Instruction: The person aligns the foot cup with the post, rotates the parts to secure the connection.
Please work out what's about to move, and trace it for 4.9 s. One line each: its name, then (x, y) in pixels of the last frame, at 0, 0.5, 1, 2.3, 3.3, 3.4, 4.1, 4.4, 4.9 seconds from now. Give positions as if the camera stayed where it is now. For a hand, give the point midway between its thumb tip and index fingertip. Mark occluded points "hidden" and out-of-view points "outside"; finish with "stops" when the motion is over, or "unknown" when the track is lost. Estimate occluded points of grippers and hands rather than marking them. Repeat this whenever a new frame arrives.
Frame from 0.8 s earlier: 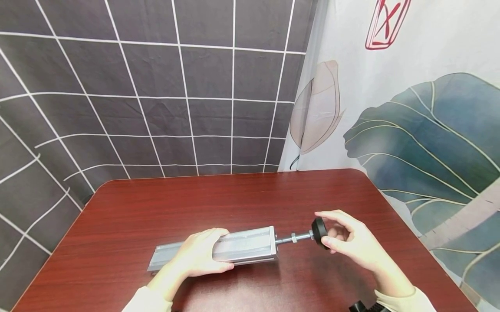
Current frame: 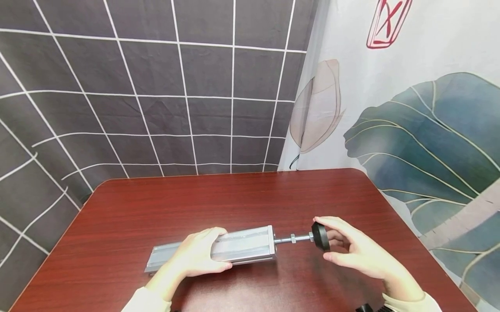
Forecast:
right hand: (326, 239) (324, 236) (324, 234) (323, 233) (323, 229) (324, 229) (328, 245) (326, 240) (324, 229)

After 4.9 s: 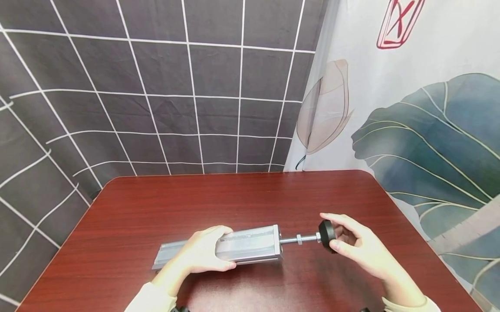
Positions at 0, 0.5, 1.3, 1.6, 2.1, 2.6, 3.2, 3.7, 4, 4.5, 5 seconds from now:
right hand: (331, 231) (330, 231) (332, 227) (338, 238) (334, 246) (334, 238) (333, 235) (332, 236) (338, 233) (335, 250) (332, 238)

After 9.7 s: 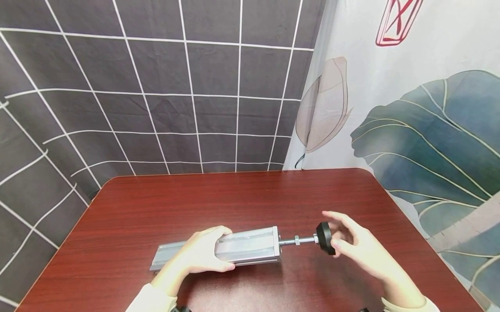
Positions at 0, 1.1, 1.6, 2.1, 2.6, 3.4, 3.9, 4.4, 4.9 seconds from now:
right hand: (330, 231) (330, 237) (330, 236) (335, 240) (332, 243) (329, 237) (329, 233) (332, 245) (329, 242)

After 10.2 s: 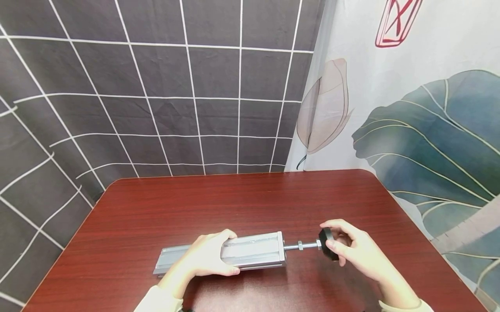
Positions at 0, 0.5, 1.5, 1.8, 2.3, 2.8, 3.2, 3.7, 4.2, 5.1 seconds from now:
right hand: (329, 237) (332, 244) (331, 240) (332, 238) (331, 249) (332, 243) (331, 240) (332, 241) (329, 246) (331, 236)

